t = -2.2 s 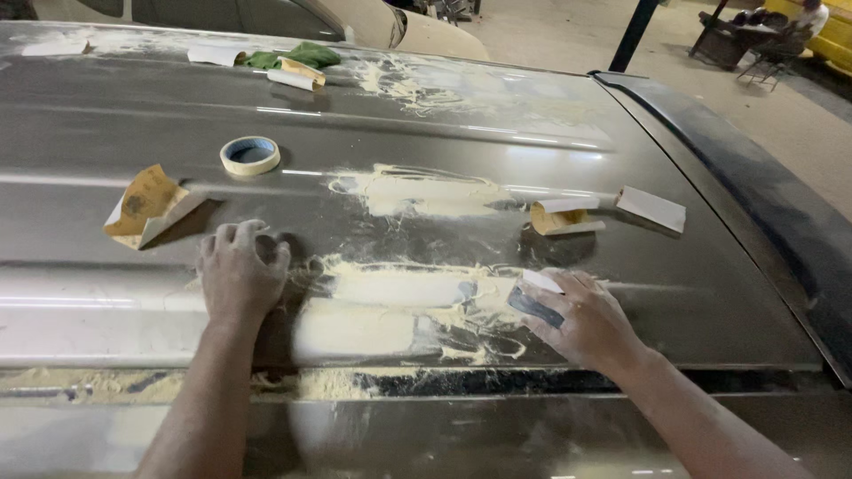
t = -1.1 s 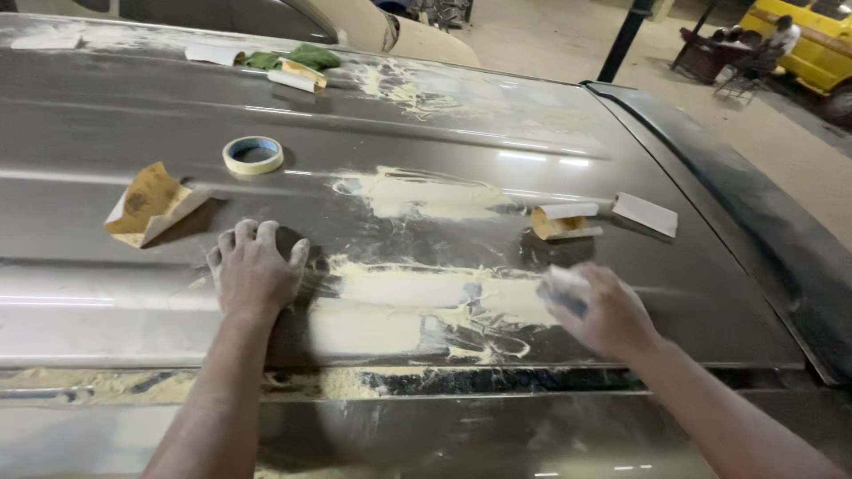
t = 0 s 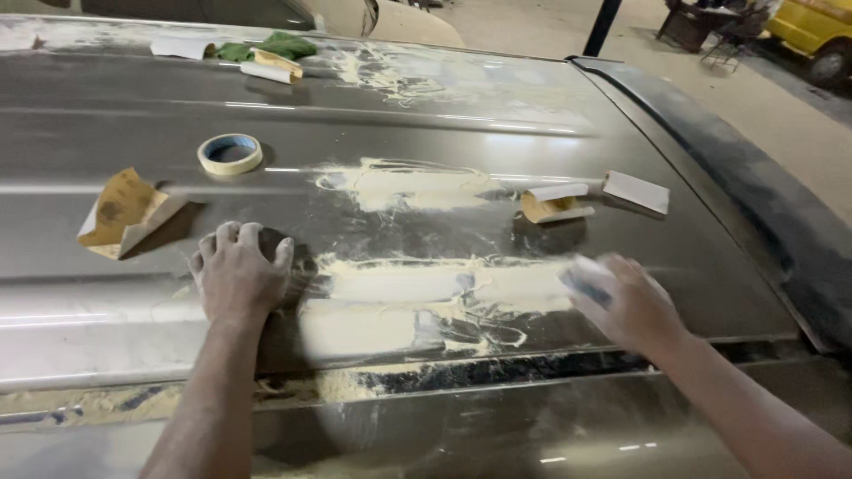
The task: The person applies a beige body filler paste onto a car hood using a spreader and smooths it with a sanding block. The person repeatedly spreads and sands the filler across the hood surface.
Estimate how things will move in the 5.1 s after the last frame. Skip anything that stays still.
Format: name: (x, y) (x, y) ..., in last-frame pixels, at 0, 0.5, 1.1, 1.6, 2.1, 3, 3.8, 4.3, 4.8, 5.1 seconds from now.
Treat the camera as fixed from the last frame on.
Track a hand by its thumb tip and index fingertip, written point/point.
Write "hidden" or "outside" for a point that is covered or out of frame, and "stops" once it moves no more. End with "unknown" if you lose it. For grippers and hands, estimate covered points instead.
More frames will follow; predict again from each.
dark sanding block wrapped in white sandpaper: (591, 283) (602, 299) (545, 258) (529, 255) (509, 276) (500, 294) (502, 281) (523, 288) (547, 276) (566, 286)
right hand: (575, 293)/(575, 266) (578, 305)/(582, 275) (536, 280)/(551, 253) (514, 285)/(523, 262) (489, 287)/(493, 267) (480, 298)/(473, 273) (481, 289)/(484, 269) (497, 294)/(491, 270) (529, 290)/(522, 266) (544, 294)/(546, 267)

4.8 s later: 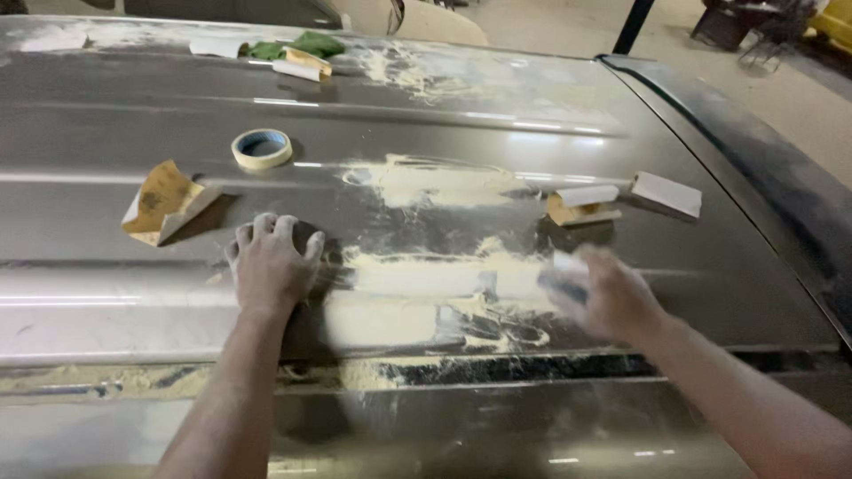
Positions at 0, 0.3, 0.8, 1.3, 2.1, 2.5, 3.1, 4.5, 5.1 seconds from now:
dark sanding block wrapped in white sandpaper: (568, 281) (588, 291) (613, 294) (608, 267) (545, 279) (523, 291) (511, 258) (523, 290) (584, 299)
left hand: (319, 238)/(291, 224) (320, 237)/(292, 223) (324, 240)/(294, 224) (324, 239)/(294, 224) (323, 238)/(294, 222) (322, 240)/(294, 223) (323, 234)/(297, 224) (327, 236)/(299, 222) (437, 299)/(432, 285)
right hand: (549, 295)/(542, 271) (565, 299)/(566, 272) (588, 299)/(580, 272) (583, 283)/(580, 260) (524, 293)/(532, 266) (505, 305)/(497, 278) (498, 291)/(503, 265) (494, 297)/(499, 267) (552, 278)/(544, 266)

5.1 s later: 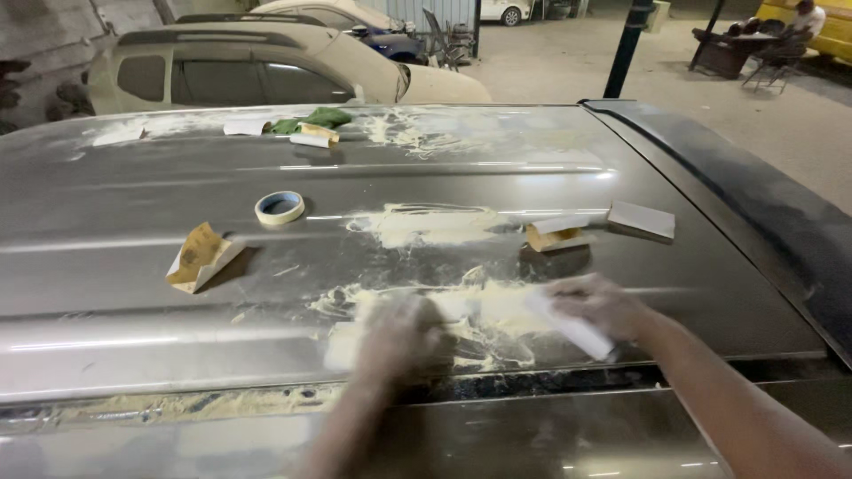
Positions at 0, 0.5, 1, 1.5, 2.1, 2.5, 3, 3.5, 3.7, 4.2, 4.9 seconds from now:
dark sanding block wrapped in white sandpaper: (572, 325) (684, 301) (676, 314) (677, 312) (570, 313) (510, 297) (502, 330) (529, 327) (544, 302) (542, 300) (549, 313)
left hand: (436, 333)/(433, 321) (603, 371)/(547, 300) (583, 375)/(538, 307) (588, 383)/(541, 308) (528, 280)/(559, 290) (483, 270)/(515, 275) (507, 358)/(516, 318) (556, 339)/(552, 315) (575, 315)/(558, 299) (564, 317)/(548, 302) (566, 328)/(558, 314)
right hand: (539, 307)/(534, 297) (712, 266)/(658, 262) (704, 285)/(655, 277) (704, 282)/(657, 273) (615, 296)/(570, 292) (544, 277)/(560, 224) (646, 293)/(694, 244) (639, 292)/(673, 250) (625, 282)/(653, 247) (620, 270)/(648, 244) (591, 303)/(595, 268)

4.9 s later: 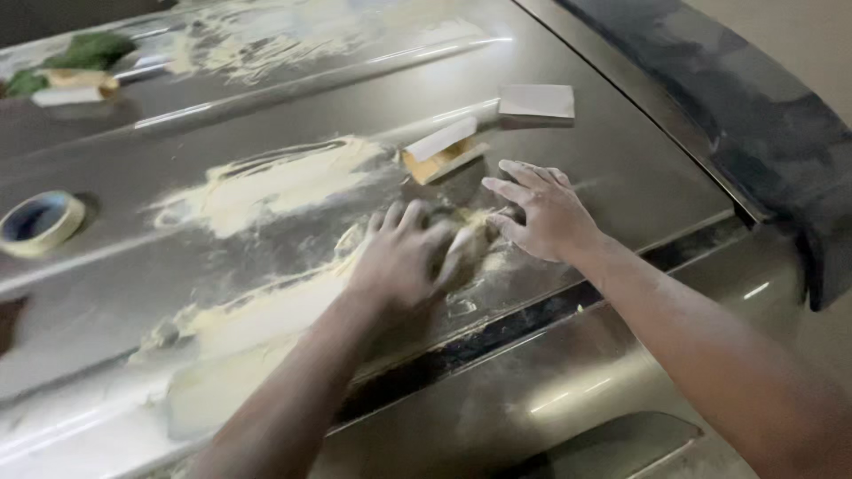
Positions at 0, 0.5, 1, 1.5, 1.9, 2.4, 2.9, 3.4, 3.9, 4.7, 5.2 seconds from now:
dark sanding block wrapped in white sandpaper: (439, 247) (448, 231) (438, 236) (434, 248) (434, 247) (438, 273) (439, 272) (436, 248) (432, 225) (432, 230) (423, 225)
left hand: (460, 261)/(450, 244) (459, 244)/(453, 213) (440, 237)/(432, 220) (423, 243)/(415, 233) (423, 236)/(408, 225) (418, 257)/(408, 247) (426, 265)/(421, 242) (445, 258)/(421, 237) (421, 230)/(415, 224) (433, 246)/(416, 230) (412, 223)/(406, 215)
right hand: (485, 219)/(482, 174) (468, 260)/(448, 217) (457, 262)/(445, 217) (450, 261)/(434, 224) (431, 270)/(415, 221) (438, 285)/(425, 235) (448, 277)/(438, 234) (448, 258)/(433, 224) (455, 254)/(444, 211) (460, 259)/(445, 222) (449, 251)/(426, 217)

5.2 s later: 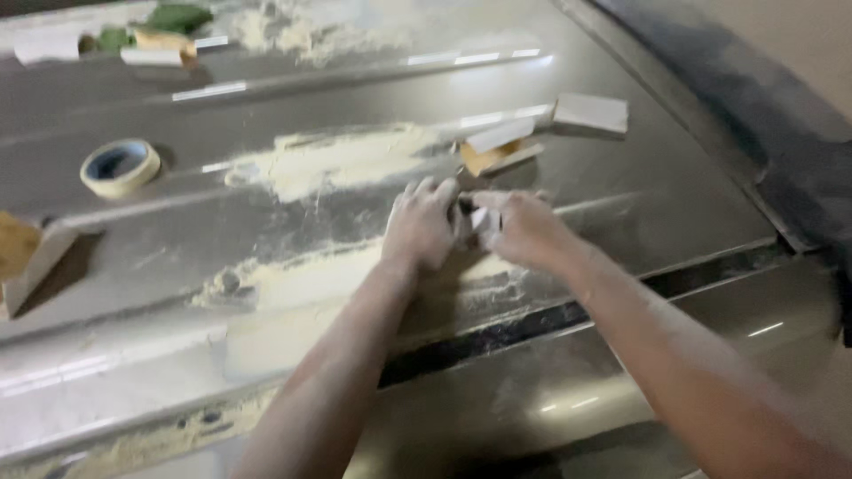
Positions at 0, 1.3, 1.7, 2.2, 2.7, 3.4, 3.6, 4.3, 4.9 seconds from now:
dark sanding block wrapped in white sandpaper: (471, 217) (480, 219) (481, 225) (488, 252) (473, 268) (461, 226) (471, 274) (464, 206) (373, 178)
left hand: (462, 213)/(456, 206) (488, 228)/(469, 209) (476, 227)/(468, 211) (488, 246)/(473, 229) (476, 251)/(469, 219) (453, 232)/(444, 212) (466, 274)/(459, 251) (451, 201)/(445, 189) (337, 188)/(347, 191)
right hand: (494, 245)/(473, 211) (497, 247)/(482, 214) (502, 257)/(486, 221) (496, 251)/(485, 219) (487, 269)/(467, 224) (478, 253)/(463, 215) (482, 280)/(463, 236) (481, 227)/(484, 190) (384, 352)/(409, 270)

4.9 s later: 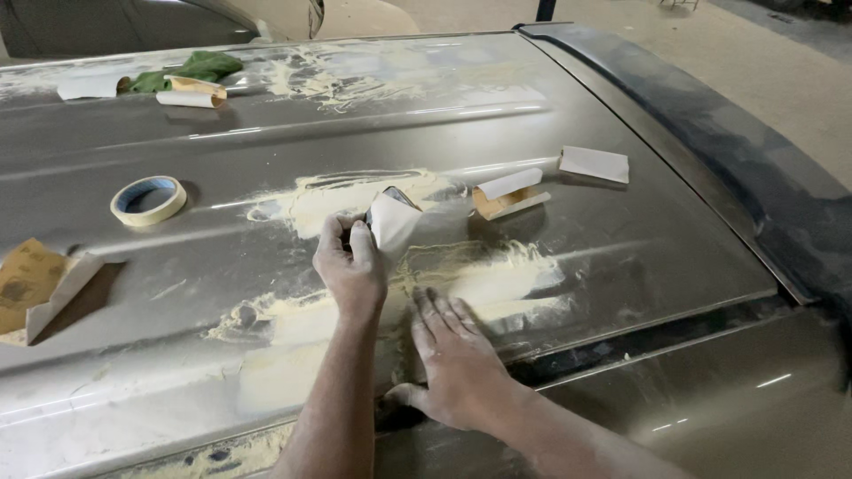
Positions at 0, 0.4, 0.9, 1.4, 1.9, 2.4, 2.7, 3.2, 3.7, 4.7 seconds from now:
dark sanding block wrapped in white sandpaper: (389, 221) (424, 240) (493, 274) (486, 283) (474, 276) (475, 252) (482, 263) (500, 280) (508, 266) (496, 237)
left hand: (355, 229)/(364, 232) (395, 241)/(397, 238) (492, 287)/(472, 253) (481, 314)/(466, 256) (483, 300)/(468, 254) (469, 242)/(467, 235) (485, 280)/(475, 253) (496, 287)/(495, 257) (515, 290)/(503, 251) (506, 264)/(498, 230)
right hand: (394, 392)/(419, 309) (519, 324)/(534, 259) (503, 286)/(508, 247) (493, 287)/(509, 279) (479, 259)/(479, 256) (480, 244)/(483, 249) (491, 255)/(487, 253) (511, 275)/(500, 255) (517, 258)/(511, 255) (505, 244)/(502, 236)

